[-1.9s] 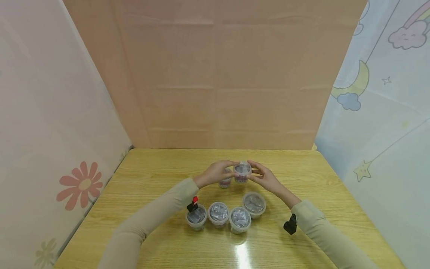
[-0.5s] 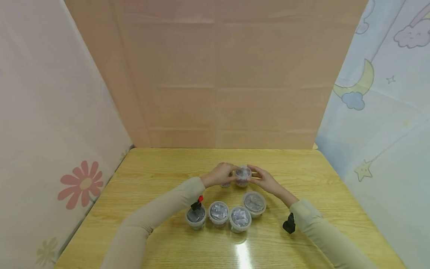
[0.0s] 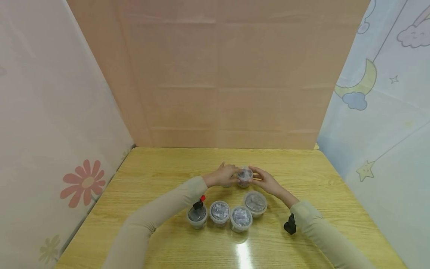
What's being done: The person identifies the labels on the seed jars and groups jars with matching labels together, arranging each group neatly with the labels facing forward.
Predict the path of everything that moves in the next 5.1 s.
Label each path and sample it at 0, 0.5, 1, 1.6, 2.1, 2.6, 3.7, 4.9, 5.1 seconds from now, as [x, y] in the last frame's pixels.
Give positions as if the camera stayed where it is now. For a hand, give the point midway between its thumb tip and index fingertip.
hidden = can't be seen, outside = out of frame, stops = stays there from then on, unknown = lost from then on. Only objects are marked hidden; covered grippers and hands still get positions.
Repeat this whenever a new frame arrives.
right hand: [253, 175] [254, 175] [254, 174] [250, 175] [243, 178] [240, 179] [234, 185] [230, 202] [229, 205]

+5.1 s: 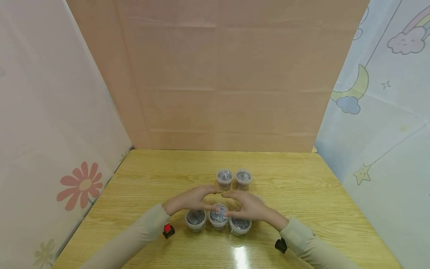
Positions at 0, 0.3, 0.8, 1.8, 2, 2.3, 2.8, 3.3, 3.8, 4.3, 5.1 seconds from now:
small seed jar with purple label: [218, 216] [218, 216] [219, 215] [219, 215] [219, 213] [220, 209] [221, 205] [221, 203] [221, 199] [222, 194] [224, 188]
left hand: [225, 203] [225, 206] [224, 212] [224, 214] [224, 212] [224, 210] [225, 207] [226, 205] [225, 199] [225, 193] [227, 188]
right hand: [226, 207] [226, 210] [224, 215] [224, 216] [224, 213] [225, 209] [226, 206] [227, 203] [228, 198] [228, 199] [229, 193]

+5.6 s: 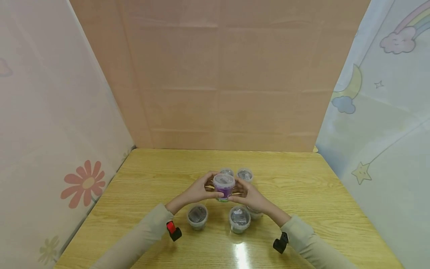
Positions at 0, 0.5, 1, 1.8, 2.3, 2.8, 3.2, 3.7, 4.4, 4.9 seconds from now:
small seed jar with purple label: [224, 187] [225, 186] [224, 185] [227, 184] [228, 183] [232, 178] [234, 176] [238, 175] [245, 173] [248, 173]
left hand: [225, 186] [226, 185] [227, 185] [228, 183] [229, 180] [234, 175] [236, 174] [240, 173] [247, 172] [251, 171]
right hand: [232, 190] [232, 191] [231, 190] [234, 190] [237, 187] [243, 178] [246, 175] [250, 174] [257, 173] [260, 173]

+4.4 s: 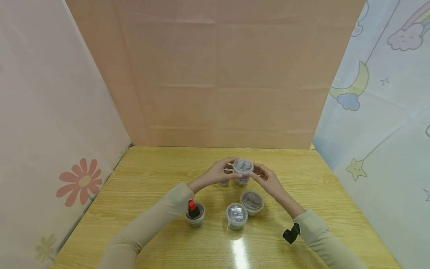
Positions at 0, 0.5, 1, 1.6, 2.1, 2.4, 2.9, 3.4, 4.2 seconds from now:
small seed jar with purple label: [243, 170] [245, 170] [247, 171] [250, 171] [253, 170] [255, 171] [258, 170] [259, 171] [260, 173]
left hand: [244, 169] [248, 168] [250, 169] [253, 169] [256, 169] [258, 169] [260, 168] stops
right hand: [254, 170] [257, 170] [259, 171] [261, 170] [264, 171] [267, 171] stops

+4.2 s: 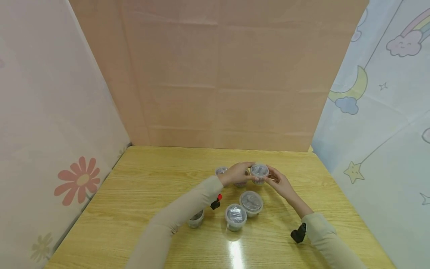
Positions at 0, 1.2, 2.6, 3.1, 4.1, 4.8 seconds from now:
left hand: [262, 172] [263, 175] [263, 176] [262, 175] [259, 176] [264, 181]

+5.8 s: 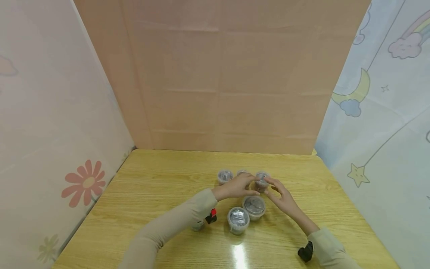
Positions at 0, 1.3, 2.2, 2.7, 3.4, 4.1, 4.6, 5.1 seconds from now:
wide clear seed jar: [254, 207] [254, 207] [254, 206] [254, 204] [254, 199] [252, 192] [253, 188] [250, 185]
left hand: [265, 189] [258, 200] [258, 204] [258, 203] [257, 196] [254, 191] [254, 186] [252, 182]
right hand: [270, 188] [262, 200] [260, 206] [260, 204] [260, 198] [261, 190] [262, 185] [261, 184]

